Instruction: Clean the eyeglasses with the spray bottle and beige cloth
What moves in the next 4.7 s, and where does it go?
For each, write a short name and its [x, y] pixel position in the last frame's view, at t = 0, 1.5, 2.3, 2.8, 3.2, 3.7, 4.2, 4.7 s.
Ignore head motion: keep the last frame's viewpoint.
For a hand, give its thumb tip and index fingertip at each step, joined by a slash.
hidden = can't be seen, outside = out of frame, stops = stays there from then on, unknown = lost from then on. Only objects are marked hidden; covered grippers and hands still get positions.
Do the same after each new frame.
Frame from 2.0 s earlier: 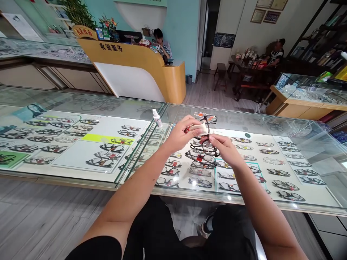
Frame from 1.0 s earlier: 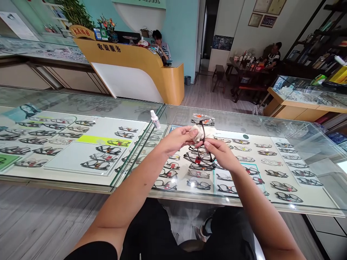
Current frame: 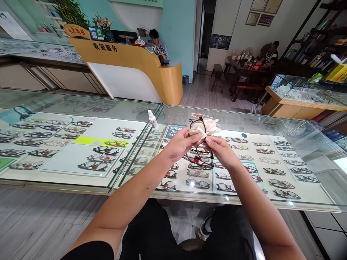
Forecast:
black-framed eyeglasses with orange tag: [203, 138] [202, 138] [204, 139] [203, 139] [207, 139] [215, 135] [214, 152] [196, 143]
beige cleaning cloth: [207, 128] [200, 129] [200, 130] [196, 132] [196, 130] [193, 121] [207, 129] [197, 121]
left hand: [205, 135]/[200, 135] [200, 129]/[199, 126] [197, 127]/[200, 130] [203, 133]/[199, 132] [195, 123]/[198, 128] [196, 133]/[193, 126] [200, 140]/[207, 132] [193, 131]/[193, 123]
right hand: [206, 139]/[206, 151] [202, 141]/[196, 150] [205, 140]/[197, 148] [204, 141]/[197, 149] [208, 137]/[200, 146] [219, 130]/[210, 135] [212, 135]/[203, 142] [218, 137]/[208, 145]

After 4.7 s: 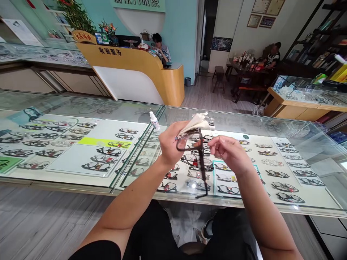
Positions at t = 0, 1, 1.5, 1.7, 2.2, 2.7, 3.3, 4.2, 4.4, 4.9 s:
black-framed eyeglasses with orange tag: [195, 144] [207, 139] [206, 137] [207, 136] [208, 136] [210, 135] [211, 142] [202, 125] [202, 127] [202, 129]
beige cleaning cloth: [196, 123] [199, 141] [201, 144] [202, 145] [201, 142] [198, 129] [193, 146] [196, 136] [195, 136] [198, 139]
left hand: [192, 133]/[193, 124] [211, 146]/[211, 144] [212, 153]/[209, 139] [213, 155]/[211, 140] [212, 142]/[211, 145] [195, 124]/[200, 127] [188, 134]/[193, 145] [196, 135]/[202, 136] [198, 135]/[202, 137] [205, 150]/[203, 140]
right hand: [217, 139]/[208, 146] [210, 137]/[206, 139] [208, 137]/[205, 140] [210, 136]/[207, 139] [211, 135]/[207, 136] [215, 133]/[210, 136] [220, 146]/[215, 148] [203, 126]/[201, 131] [202, 127]/[199, 130] [203, 129]/[199, 131]

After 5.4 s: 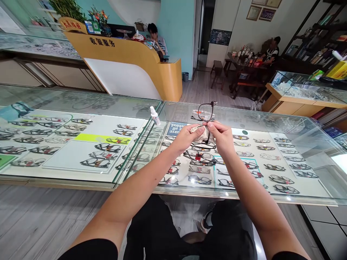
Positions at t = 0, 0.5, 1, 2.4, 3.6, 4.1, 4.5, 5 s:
black-framed eyeglasses with orange tag: [206, 123] [206, 123] [207, 122] [212, 128] [199, 133] [199, 134] [202, 133] [203, 132]
beige cleaning cloth: [200, 132] [201, 132] [199, 132] [193, 119] [196, 124] stops
left hand: [207, 129]/[206, 132] [211, 141]/[207, 131] [204, 124]/[202, 132] [199, 124]/[198, 118] [199, 122]/[198, 123] [199, 121]/[197, 124] [198, 127]/[196, 121] [197, 122]/[196, 123]
right hand: [207, 124]/[202, 127] [208, 123]/[204, 125] [210, 121]/[206, 122] [213, 125]/[211, 125] [199, 131]/[198, 136] [198, 132]/[197, 136] [202, 129]/[202, 136] [203, 129]/[202, 135]

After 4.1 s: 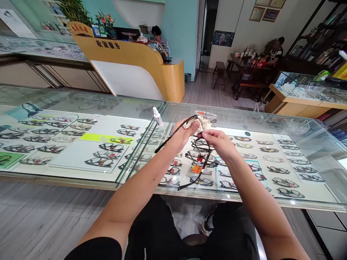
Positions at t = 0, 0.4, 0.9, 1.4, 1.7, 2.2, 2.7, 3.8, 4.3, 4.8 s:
black-framed eyeglasses with orange tag: [201, 135] [204, 134] [205, 133] [201, 135] [204, 132] [211, 125] [218, 120] [204, 122] [197, 127] [196, 122]
beige cleaning cloth: [198, 126] [198, 124] [199, 123] [198, 125] [196, 122] [183, 119] [180, 130] hidden hidden hidden
left hand: [201, 122]/[199, 125] [200, 128]/[198, 121] [200, 123]/[198, 124] [198, 120]/[197, 126] [194, 116]/[196, 118] [184, 117]/[184, 117] [187, 130]/[182, 122] [203, 128]/[200, 128] [191, 117]/[187, 118] [176, 108]/[178, 111]
right hand: [200, 133]/[198, 137] [204, 130]/[204, 137] [205, 129]/[204, 136] [202, 132]/[203, 139] [206, 129]/[204, 135] [214, 123]/[211, 126] [221, 119]/[218, 120] [223, 120]/[219, 121] [206, 134]/[202, 125] [214, 126]/[209, 122]

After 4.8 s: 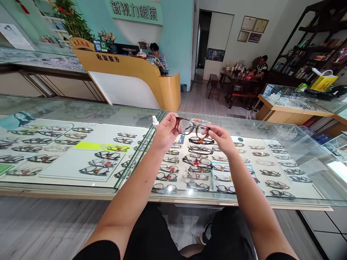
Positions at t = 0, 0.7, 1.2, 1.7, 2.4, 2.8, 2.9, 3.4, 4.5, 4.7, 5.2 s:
black-framed eyeglasses with orange tag: [193, 128] [216, 147] hidden hidden hidden hidden hidden hidden [201, 127] stops
left hand: [176, 116]/[177, 119] [173, 142]/[169, 137] unknown
right hand: [208, 131]/[205, 128] [259, 144]/[239, 133] unknown

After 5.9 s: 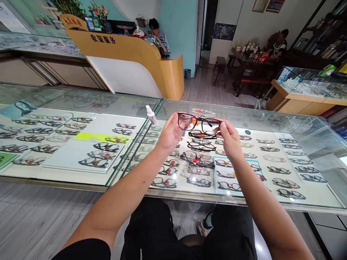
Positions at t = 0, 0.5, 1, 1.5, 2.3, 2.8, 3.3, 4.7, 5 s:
black-framed eyeglasses with orange tag: [199, 123] [199, 124] [200, 123] [200, 119] [199, 123] [199, 123] [204, 126] [204, 131] [203, 123]
left hand: [176, 111]/[186, 115] [178, 109]/[188, 117] [180, 110]/[189, 118] [181, 110]/[188, 117] [178, 109]/[186, 112] [180, 112]/[187, 114] [186, 115]/[189, 116] [204, 134]/[201, 133] [204, 124]/[200, 125]
right hand: [221, 123]/[212, 121] [221, 122]/[213, 127] [222, 123]/[215, 129] [224, 121]/[219, 129] [222, 120]/[218, 121] [221, 121]/[214, 119] [225, 120]/[216, 120] [204, 134]/[207, 138] [227, 122]/[227, 131]

